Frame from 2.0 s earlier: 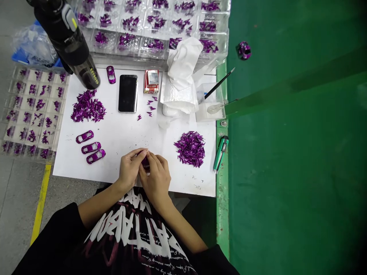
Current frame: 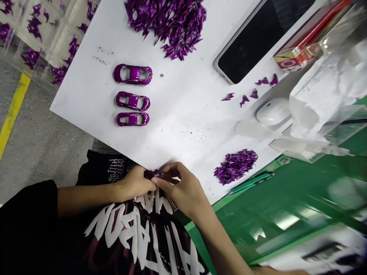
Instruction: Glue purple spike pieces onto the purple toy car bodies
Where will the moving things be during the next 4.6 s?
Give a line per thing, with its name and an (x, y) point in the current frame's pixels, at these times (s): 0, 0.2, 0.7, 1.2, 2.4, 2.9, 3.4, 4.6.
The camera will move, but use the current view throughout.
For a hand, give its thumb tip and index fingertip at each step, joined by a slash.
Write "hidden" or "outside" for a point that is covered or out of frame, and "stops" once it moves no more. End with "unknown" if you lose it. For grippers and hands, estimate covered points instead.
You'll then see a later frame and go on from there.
purple toy car body: (153, 174) (153, 172) (151, 183) (202, 187) (208, 145) (205, 145) (205, 143) (197, 146)
small white glue bottle: (247, 125) (247, 125) (247, 125) (247, 125) (236, 195) (254, 170) (271, 147) hidden
left hand: (156, 189)/(156, 181) (159, 188)/(155, 179) (157, 202)/(156, 191) (213, 179)/(222, 171) (231, 166)/(212, 129) (231, 165)/(209, 129) (222, 157)/(215, 128) (221, 162)/(209, 138)
right hand: (153, 175)/(164, 172) (153, 173)/(167, 174) (149, 185)/(155, 178) (327, 166)/(294, 167) (245, 182)/(260, 214) unknown

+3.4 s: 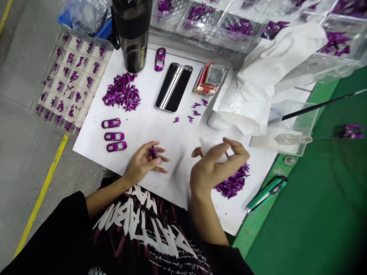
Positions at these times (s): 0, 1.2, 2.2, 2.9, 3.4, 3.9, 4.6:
purple toy car body: (154, 153) (168, 155) (157, 159) (162, 163) (159, 158) stops
small white glue bottle: (208, 150) hidden (198, 134) stops
thin metal needle tool: (330, 139) (330, 139) (330, 139) (330, 139) hidden hidden (173, 154)
small purple spike piece: hidden (144, 123) (163, 157) hidden hidden hidden hidden
left hand: (162, 159)/(160, 143) (164, 163)/(162, 150) (167, 168)/(167, 152) (165, 177)/(167, 146) (160, 162)/(164, 153) stops
right hand: (213, 148)/(217, 136) (144, 126)/(147, 123) (164, 163)/(161, 158) (158, 170)/(156, 156) (317, 141)/(326, 132) outside (185, 152)/(185, 145)

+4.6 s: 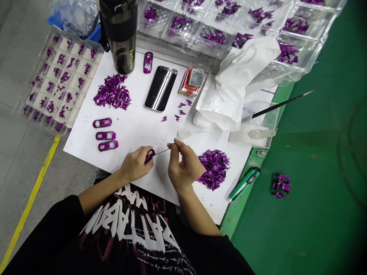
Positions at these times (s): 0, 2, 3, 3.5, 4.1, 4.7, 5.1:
purple toy car body: (150, 156) (154, 166) outside outside outside hidden hidden
purple toy car body: (280, 186) (280, 186) (297, 228) (154, 152) (144, 150) stops
small white glue bottle: (183, 133) (183, 133) (183, 133) (183, 133) (191, 148) (180, 170) (178, 168)
thin metal needle tool: (163, 150) (289, 127) stops
left hand: (151, 158)/(154, 148) (153, 178)/(157, 159) (164, 164)/(163, 168) (161, 153)/(156, 137) (155, 155)/(152, 136) (155, 154)/(149, 136) (154, 153)/(149, 136)
right hand: (173, 148)/(172, 141) (194, 179)/(191, 169) (292, 221)/(279, 225) (177, 159)/(175, 165) (195, 135)/(187, 142) (169, 157)/(170, 171) (167, 155)/(169, 169)

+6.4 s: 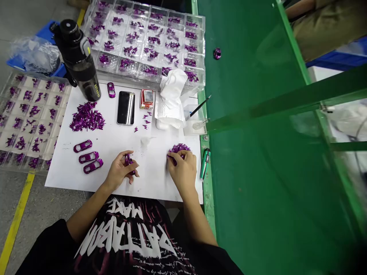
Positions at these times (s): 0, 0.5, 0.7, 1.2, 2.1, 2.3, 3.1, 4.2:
purple toy car body: (129, 162) (129, 164) (131, 165) (138, 171) (130, 181) (128, 186) (121, 203) (123, 197)
small purple spike piece: hidden (171, 153) (178, 155) (141, 166) hidden hidden hidden hidden
left hand: (140, 163)/(133, 152) (141, 166)/(133, 156) (138, 162)/(135, 156) (137, 163)/(139, 161) (128, 167)/(129, 166) (119, 182)/(121, 177) (126, 213)/(126, 210) (129, 208)/(128, 200)
right hand: (170, 156)/(167, 154) (175, 152)/(177, 154) (177, 157)/(176, 157) (146, 173)/(140, 165) (126, 177)/(124, 168) (120, 186)/(114, 184) (119, 206)/(122, 199) (120, 197)/(124, 193)

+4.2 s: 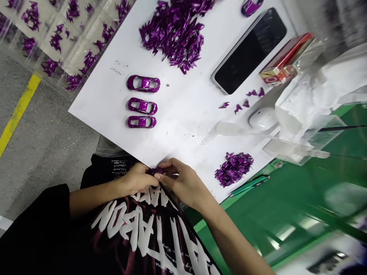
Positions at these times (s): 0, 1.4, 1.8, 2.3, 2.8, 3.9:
purple toy car body: (154, 172) (206, 143) (207, 139) (206, 138) (205, 137) (195, 148)
small white glue bottle: (225, 128) (320, 183) (255, 186) (252, 180) (289, 166) hidden
left hand: (157, 185)/(159, 177) (223, 150)/(207, 125) (226, 157)/(209, 126) (228, 153)/(208, 125) (222, 150)/(210, 125) (210, 162)/(215, 145)
right hand: (156, 173)/(158, 168) outside/(354, 181) (281, 172)/(269, 196) (276, 167)/(253, 184) (366, 174)/(305, 169) (184, 65)/(182, 61)

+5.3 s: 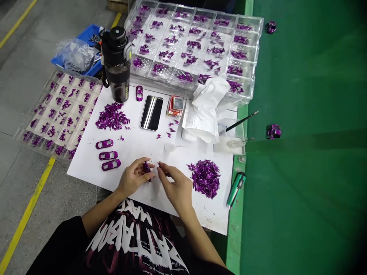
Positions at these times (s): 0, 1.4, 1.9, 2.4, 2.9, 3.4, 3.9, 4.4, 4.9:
thin metal needle tool: (253, 140) (253, 140) (214, 152) (184, 161) (160, 169) (160, 166) (165, 168) (283, 220) (280, 229)
left hand: (153, 175)/(150, 160) (153, 181)/(148, 154) (153, 179)/(152, 166) (149, 175)/(151, 167) (148, 174)/(152, 166) (150, 172)/(150, 163) stops
right hand: (159, 169)/(158, 164) (148, 175)/(145, 162) (203, 159)/(200, 154) (294, 167)/(309, 154) (168, 163)/(167, 159) (170, 165)/(171, 159) (179, 169)/(179, 164) (294, 229)/(292, 233) (315, 253)/(298, 260)

